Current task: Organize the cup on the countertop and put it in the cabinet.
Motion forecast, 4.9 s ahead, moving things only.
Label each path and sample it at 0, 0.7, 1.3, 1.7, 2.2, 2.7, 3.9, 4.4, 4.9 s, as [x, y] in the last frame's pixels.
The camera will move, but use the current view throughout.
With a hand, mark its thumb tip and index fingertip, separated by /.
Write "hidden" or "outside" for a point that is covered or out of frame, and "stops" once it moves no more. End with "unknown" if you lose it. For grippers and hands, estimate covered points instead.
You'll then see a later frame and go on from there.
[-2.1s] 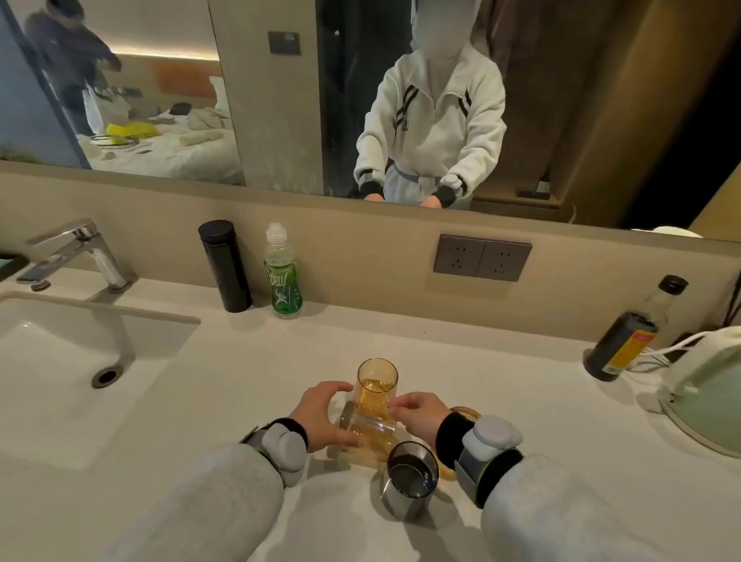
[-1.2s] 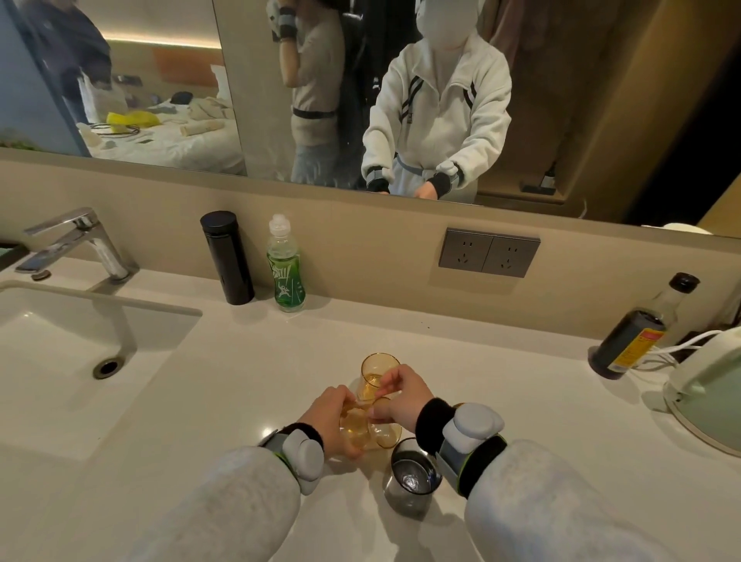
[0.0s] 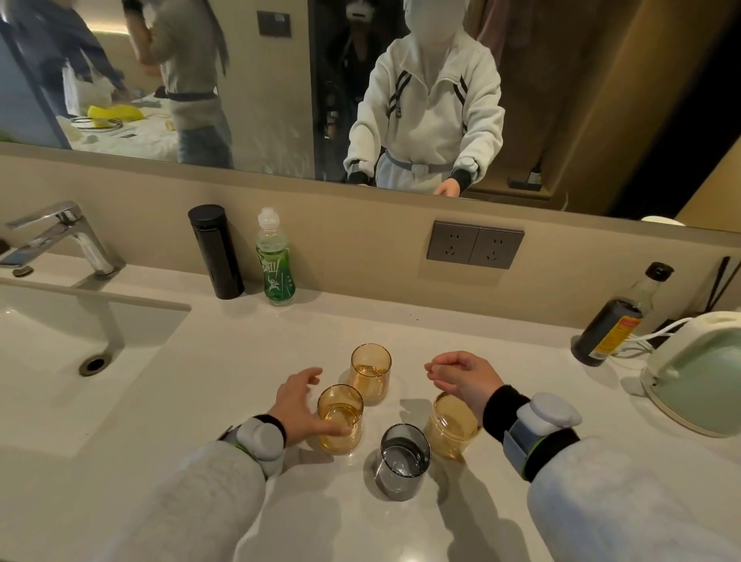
amber drinking glass: [452, 425] [452, 425] [459, 428] [459, 428] [501, 395] [513, 398] [530, 464] outside outside
left hand: [350, 432]/[322, 369] [474, 420]/[458, 360] [478, 454]/[472, 390] [466, 446]/[467, 394] [501, 386]/[477, 366] [515, 397]/[491, 376] [543, 503]/[517, 426] outside/[530, 529] outside
right hand: [432, 371]/[434, 364] [503, 390]/[498, 385] [519, 424]/[515, 419] [512, 429]/[510, 424] [534, 380]/[510, 397] [524, 387]/[507, 392] [511, 487]/[505, 419] outside/[541, 526] outside

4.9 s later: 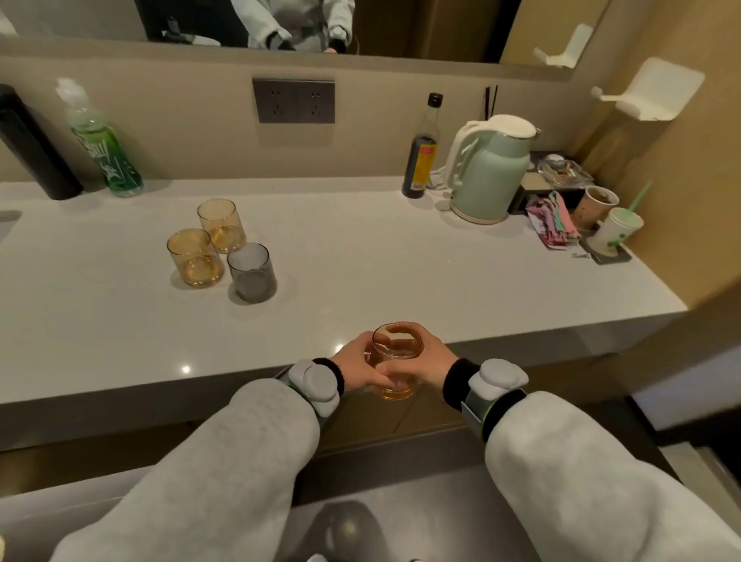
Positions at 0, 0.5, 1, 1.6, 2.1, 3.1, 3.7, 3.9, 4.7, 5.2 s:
amber drinking glass: [396, 360] [466, 419] [463, 434] [451, 422] [455, 431] [428, 458] [373, 496] [349, 514] [271, 559] outside
wooden cabinet door: [342, 423] [342, 423] [342, 423] [342, 423] [374, 419] [339, 467] [313, 525] [290, 554] outside outside
left hand: [402, 386]/[390, 341] [441, 446]/[433, 404] [418, 426]/[401, 398] [416, 409]/[395, 386] [408, 408]/[393, 382] [389, 465]/[389, 463] [331, 518]/[328, 527] [307, 549]/[301, 534] outside outside
right hand: [376, 371]/[386, 332] [450, 431]/[455, 386] [450, 445]/[453, 407] [438, 430]/[442, 397] [444, 441]/[446, 407] [415, 473]/[414, 431] [359, 516]/[358, 468] [335, 536]/[334, 486] outside/[254, 530] outside/[212, 549]

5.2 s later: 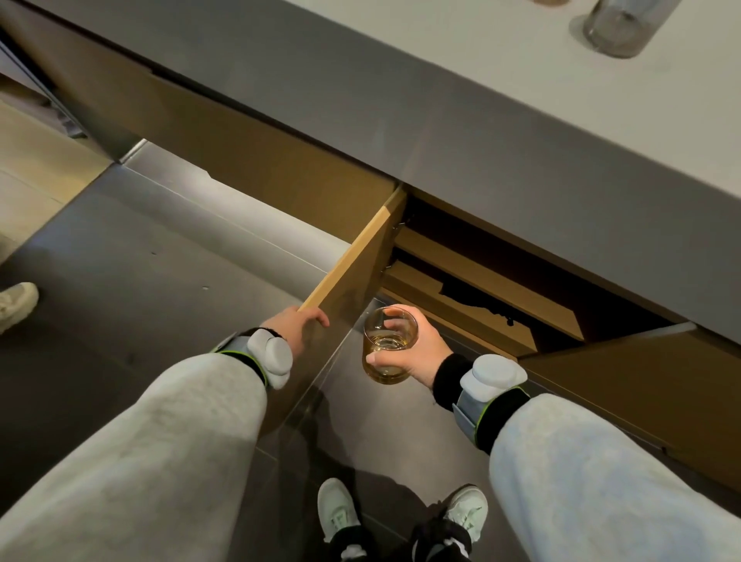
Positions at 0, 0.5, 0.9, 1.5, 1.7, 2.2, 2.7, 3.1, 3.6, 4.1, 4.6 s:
amber drinking glass: [389, 344] [406, 340] [459, 322] [482, 308] [473, 293] [454, 255] [447, 253] [443, 252] [437, 236] stops
wooden cabinet door: [324, 319] [323, 310] [375, 279] stops
left hand: [299, 337]/[326, 321] [302, 329]/[324, 297] [439, 348]/[427, 295] [486, 341]/[469, 297] [476, 319]/[462, 281] [453, 277]/[447, 244] [445, 271]/[439, 239] [444, 270]/[438, 239] [443, 250]/[428, 229] [438, 247]/[418, 225] [433, 252]/[432, 255]
right hand: [363, 354]/[381, 309] [382, 351]/[396, 308] [429, 336]/[437, 293] [454, 323]/[463, 287] [448, 306]/[457, 274] [436, 267]/[442, 239] [431, 260]/[438, 239] [429, 259]/[436, 240] [434, 252]/[444, 235] [438, 258]/[447, 241] [435, 256]/[432, 246]

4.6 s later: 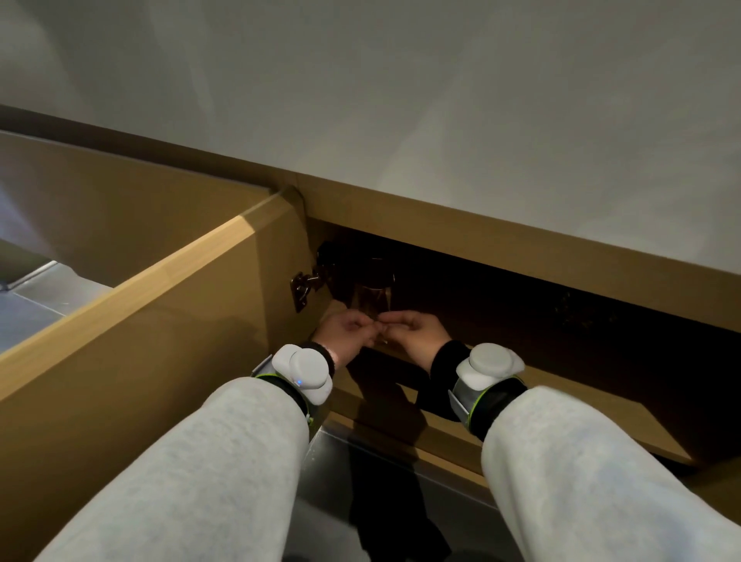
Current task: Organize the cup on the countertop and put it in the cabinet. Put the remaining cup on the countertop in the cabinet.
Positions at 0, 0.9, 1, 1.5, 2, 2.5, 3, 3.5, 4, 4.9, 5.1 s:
left hand: [378, 326]/[377, 329] [357, 342]/[366, 349] [358, 331]/[365, 342] [391, 90]/[397, 171] unknown
right hand: [383, 331]/[378, 319] [362, 335]/[358, 329] [357, 327]/[353, 326] [375, 83]/[348, 127] unknown

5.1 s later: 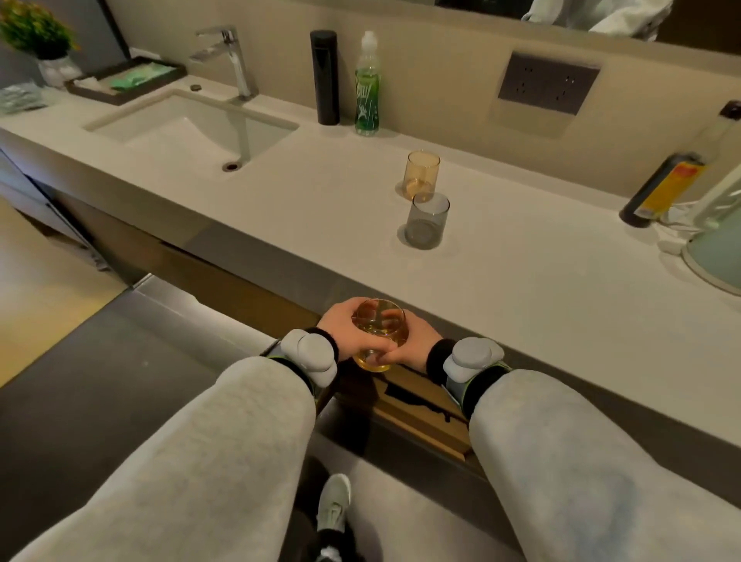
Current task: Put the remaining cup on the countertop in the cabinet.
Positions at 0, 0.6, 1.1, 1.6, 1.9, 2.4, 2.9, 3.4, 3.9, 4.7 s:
amber drinking glass: [379, 334] [382, 397] [372, 386] [381, 372] [383, 361] [390, 363] [389, 358] stops
left hand: [395, 346]/[380, 306] [395, 409]/[381, 373] [382, 398]/[372, 369] [387, 383]/[380, 358] [391, 372]/[382, 351] [396, 374]/[390, 355] [393, 369]/[381, 351] [386, 370]/[376, 348] [383, 374]/[379, 364] [382, 390]/[378, 382]
right hand: [368, 362]/[380, 318] [372, 425]/[381, 384] [364, 410]/[372, 379] [373, 391]/[381, 363] [376, 377]/[388, 350] [381, 376]/[395, 351] [381, 366]/[400, 342] [380, 364]/[402, 343] [389, 374]/[407, 356] [393, 401]/[401, 392]

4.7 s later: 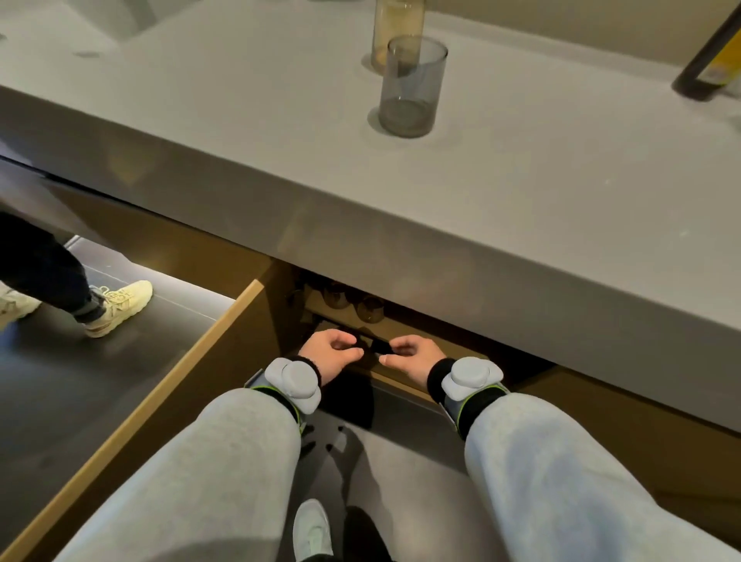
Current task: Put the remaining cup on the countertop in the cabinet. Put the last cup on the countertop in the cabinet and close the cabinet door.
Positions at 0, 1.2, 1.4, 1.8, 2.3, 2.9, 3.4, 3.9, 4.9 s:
amber drinking glass: [397, 32] [397, 32] [397, 32] [397, 32] [397, 32] [397, 45] outside outside [527, 213]
left hand: [362, 349]/[356, 339] [424, 99]/[401, 95] [409, 38]/[391, 36] [390, 0]/outside [400, 46]/[379, 18] [410, 54]/[395, 29] [447, 3]/outside outside [567, 234]/[515, 181]
right hand: [378, 362]/[389, 350] [465, 117]/[490, 110] [451, 55]/[478, 57] [425, 18]/[449, 29] [408, 54]/[432, 45] [399, 73]/[421, 56] [416, 32]/[445, 6] [510, 35]/outside [497, 261]/[517, 200]

